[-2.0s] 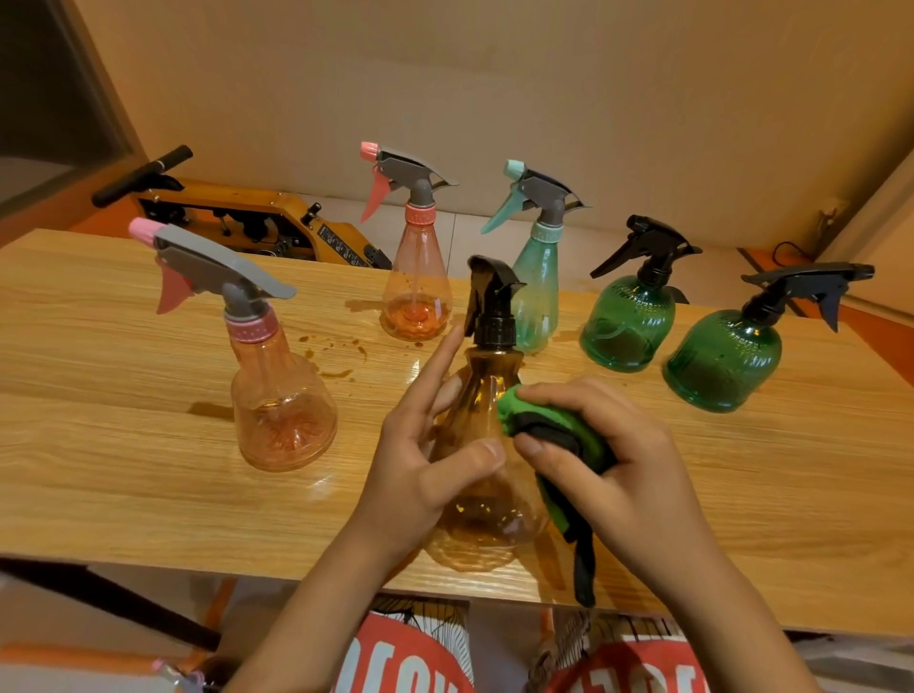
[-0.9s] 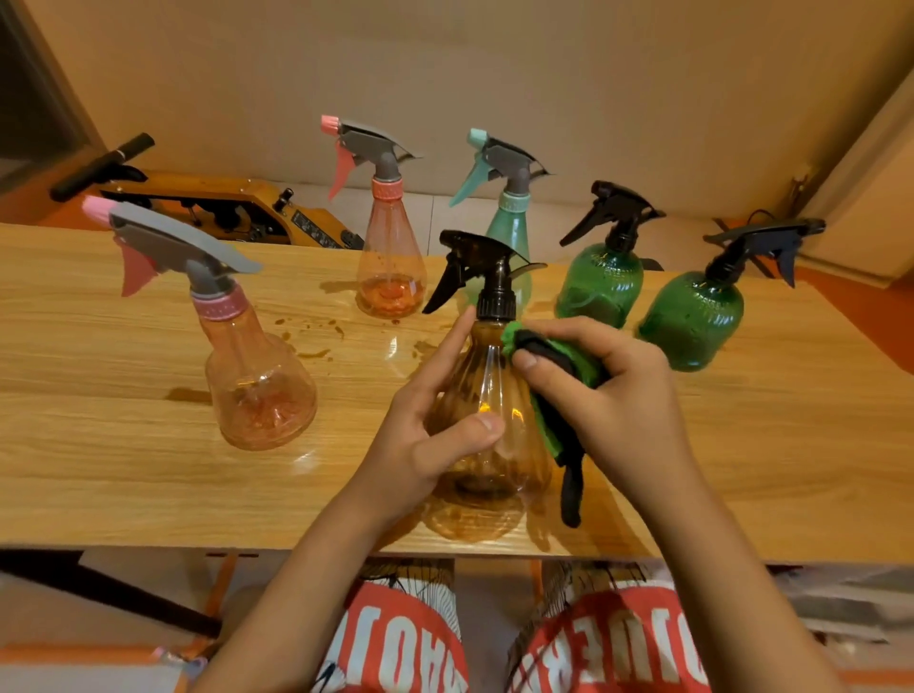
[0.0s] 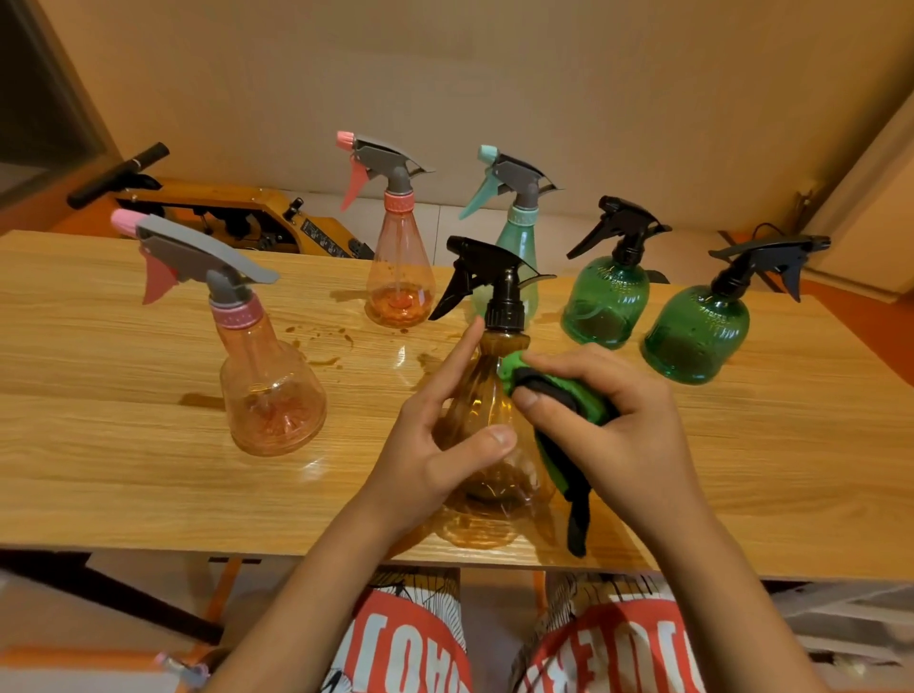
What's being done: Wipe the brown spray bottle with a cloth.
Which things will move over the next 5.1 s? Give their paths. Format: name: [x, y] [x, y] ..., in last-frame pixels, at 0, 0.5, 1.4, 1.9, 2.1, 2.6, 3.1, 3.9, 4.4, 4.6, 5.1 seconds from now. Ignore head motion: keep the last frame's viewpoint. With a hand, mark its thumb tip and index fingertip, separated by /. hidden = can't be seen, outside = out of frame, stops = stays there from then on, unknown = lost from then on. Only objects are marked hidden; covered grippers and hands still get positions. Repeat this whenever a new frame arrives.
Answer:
brown spray bottle: [493, 424] [499, 423] [482, 422] [491, 420] [483, 419] [501, 415] [490, 411] [487, 404] [490, 402] [493, 405] [481, 395]
green and black cloth: [563, 414] [577, 412] [559, 423] [560, 391] [545, 409] [569, 407] [558, 400] [548, 385] [552, 383] [550, 388] [546, 401]
left hand: [509, 428]/[483, 322] [498, 441]/[476, 327] [496, 434]/[475, 330] [502, 431]/[479, 329] [496, 429]/[471, 331] [496, 431]/[482, 337] [493, 424]/[479, 333] [501, 414]/[474, 324] [501, 429]/[481, 338] [501, 425]/[481, 336] [495, 415]/[471, 330]
right hand: [522, 397]/[521, 362] [546, 384]/[548, 362] [513, 412]/[507, 370] [521, 377]/[522, 337] [510, 392]/[510, 352] [546, 371]/[547, 343] [513, 384]/[514, 344] [514, 369]/[515, 329] [515, 364]/[515, 329] [511, 367]/[510, 331] [503, 388]/[503, 353]

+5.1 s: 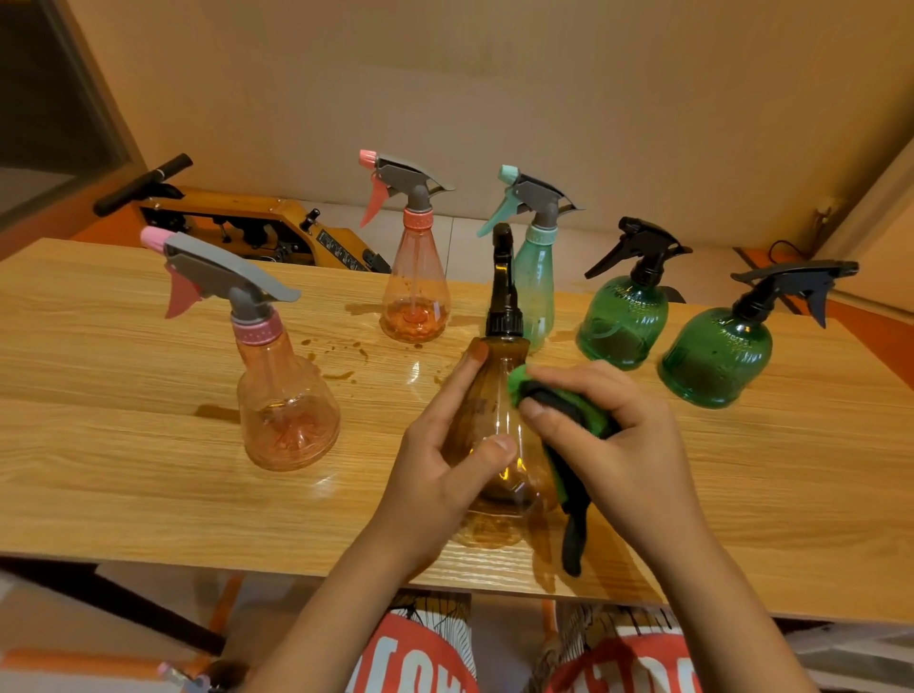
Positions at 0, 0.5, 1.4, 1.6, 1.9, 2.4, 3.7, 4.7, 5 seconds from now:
brown spray bottle: [498, 417] [498, 416] [511, 423] [494, 414] [509, 408] [521, 408] [523, 407] [512, 408] [511, 407]
green and black cloth: [566, 427] [574, 459] [574, 432] [560, 441] [579, 420] [590, 419] [585, 428] [580, 435] [577, 442]
left hand: [512, 439]/[488, 351] [508, 438]/[488, 348] [531, 453]/[501, 353] [522, 442]/[489, 347] [520, 457]/[503, 354] [536, 456]/[517, 352] [560, 471]/[501, 346] [535, 466]/[492, 357] [535, 466]/[492, 355]
right hand: [521, 412]/[522, 376] [534, 439]/[533, 406] [546, 408]/[539, 385] [531, 421]/[524, 394] [554, 387]/[548, 378] [567, 388]/[558, 379] [574, 390]/[559, 399] [556, 414]/[546, 387] [554, 424]/[553, 374]

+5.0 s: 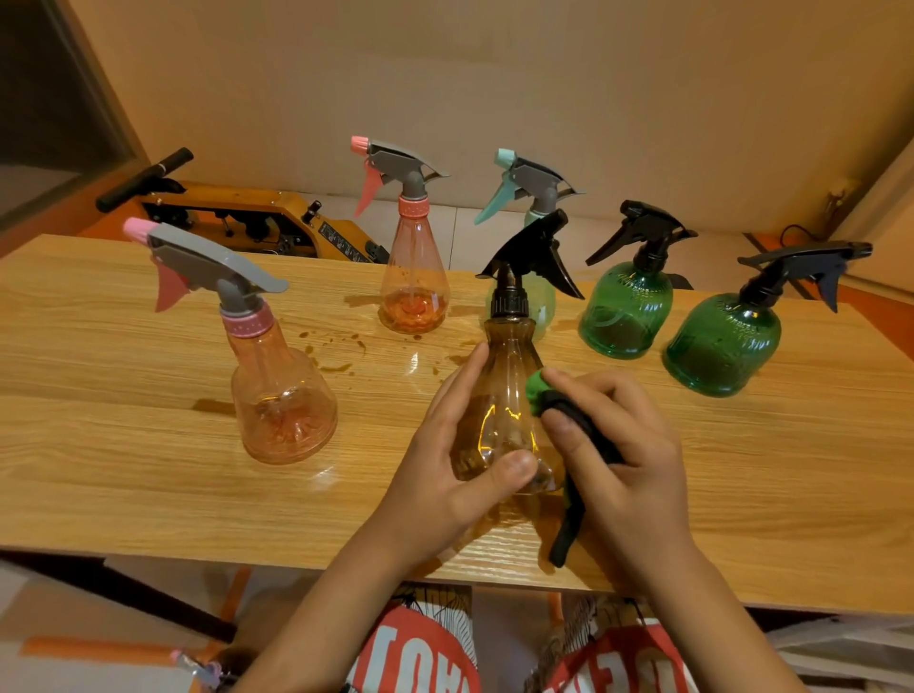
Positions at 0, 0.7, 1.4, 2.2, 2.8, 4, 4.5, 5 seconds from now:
brown spray bottle: [508, 397] [507, 397] [506, 398] [530, 406] [516, 398] [526, 400] [510, 396] [520, 399]
green and black cloth: [576, 432] [568, 441] [563, 435] [597, 424] [574, 444] [596, 413] [570, 438] [587, 419]
left hand: [533, 457]/[489, 345] [529, 453]/[489, 344] [528, 456]/[489, 346] [541, 465]/[514, 353] [539, 447]/[497, 341] [542, 462]/[515, 354] [526, 447]/[501, 350] [531, 449]/[508, 354]
right hand: [552, 414]/[551, 363] [554, 425]/[544, 363] [552, 417]/[544, 359] [592, 391]/[571, 368] [561, 430]/[558, 400] [585, 398]/[586, 342] [555, 423]/[551, 365] [579, 402]/[573, 350]

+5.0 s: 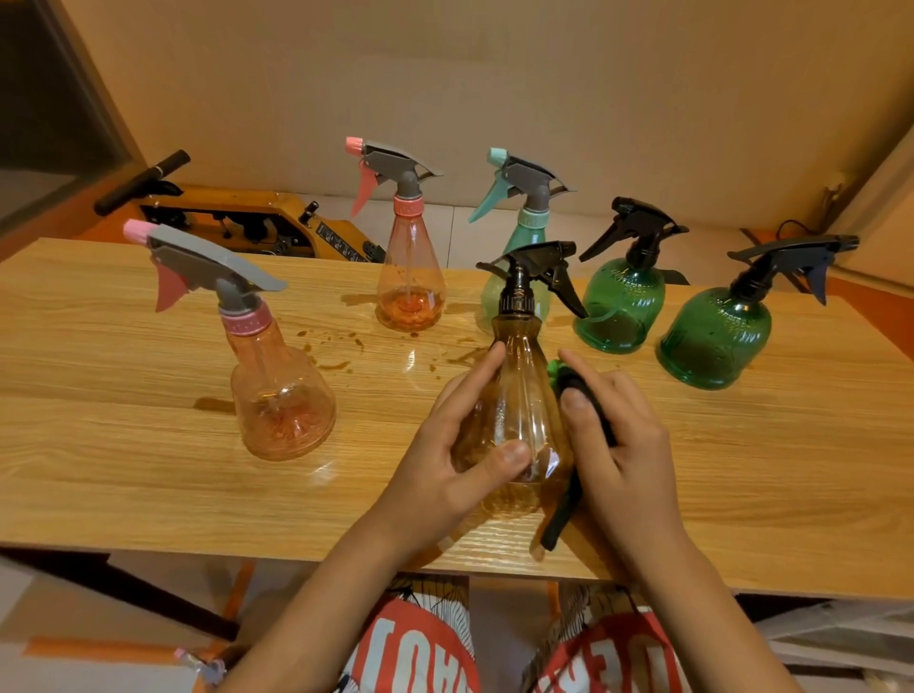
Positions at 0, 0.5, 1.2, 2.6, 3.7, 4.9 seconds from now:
green and black cloth: [580, 412] [579, 419] [583, 421] [596, 412] stops
left hand: [525, 441]/[502, 349] [505, 439]/[506, 352] [524, 449]/[505, 346] [531, 453]/[504, 352] [538, 456]/[518, 358] [543, 463]/[520, 357]
right hand: [572, 395]/[566, 345] [570, 406]/[564, 355] [557, 409]/[561, 397] [579, 398]/[574, 382] stops

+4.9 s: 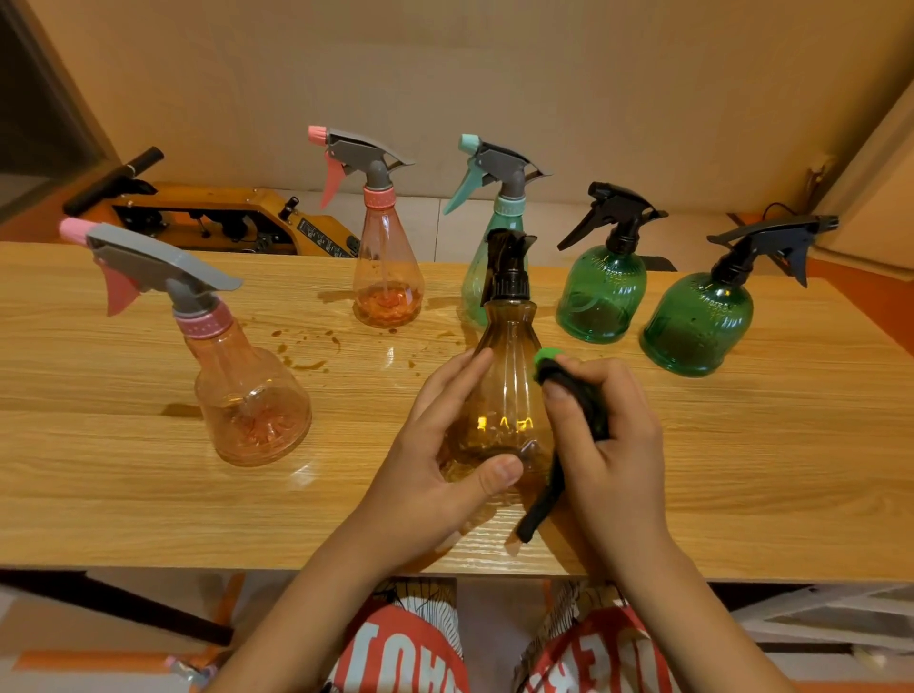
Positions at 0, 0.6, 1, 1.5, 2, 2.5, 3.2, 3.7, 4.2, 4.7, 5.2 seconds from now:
brown spray bottle: [507, 386] [503, 384] [501, 387] [509, 399] [501, 394] [505, 391] [497, 396] [481, 389] [478, 384] [484, 373] [485, 370]
green and black cloth: [576, 403] [565, 410] [572, 403] [578, 412] [562, 419] [570, 414] [572, 398] [552, 402] [545, 426] [566, 412] [582, 400]
left hand: [520, 461]/[495, 352] [519, 459]/[493, 353] [518, 463]/[493, 357] [514, 454]/[501, 357] [515, 447]/[496, 355] [517, 443]/[493, 353] [513, 465]/[480, 348] [509, 460]/[471, 346] [513, 455]/[470, 343] [495, 409]/[472, 330] [459, 367]/[479, 309]
right hand: [551, 389]/[549, 377] [541, 403]/[537, 386] [552, 397]/[545, 377] [560, 400]/[557, 384] [544, 412]/[539, 395] [551, 406]/[539, 392] [554, 394]/[554, 342] [530, 397]/[522, 362] [525, 418]/[514, 384] [541, 410]/[529, 360] [558, 387]/[555, 333]

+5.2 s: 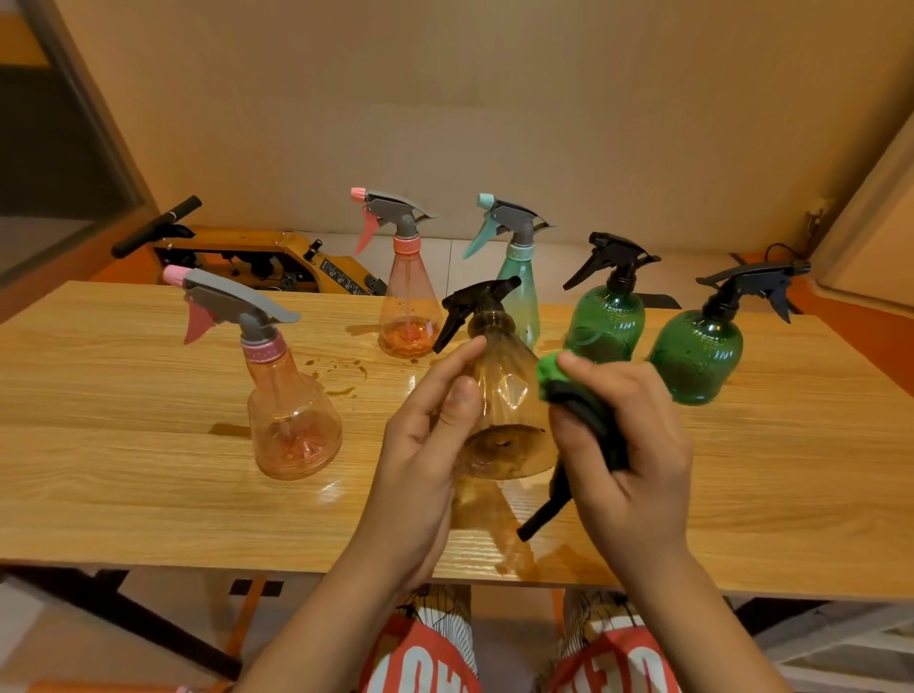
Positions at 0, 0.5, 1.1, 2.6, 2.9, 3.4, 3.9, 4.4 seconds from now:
brown spray bottle: [503, 389] [527, 383] [507, 359] [490, 367] [502, 369] [475, 352] [475, 339] [475, 332]
green and black cloth: [584, 414] [613, 353] [584, 348] [585, 355] [584, 340] [584, 399] [573, 423] [576, 409]
left hand: [482, 385]/[497, 339] [492, 385]/[500, 298] [541, 480]/[486, 276] [525, 474]/[485, 268] [537, 478]/[498, 264] [518, 455]/[476, 259] [519, 433]/[463, 260] [517, 420]/[461, 255]
right hand: [563, 403]/[561, 358] [600, 321]/[592, 289] [577, 284]/[551, 289] [560, 351]/[537, 294] [550, 334]/[530, 280] [565, 404]/[525, 350] [554, 429]/[517, 373] [557, 413]/[529, 358]

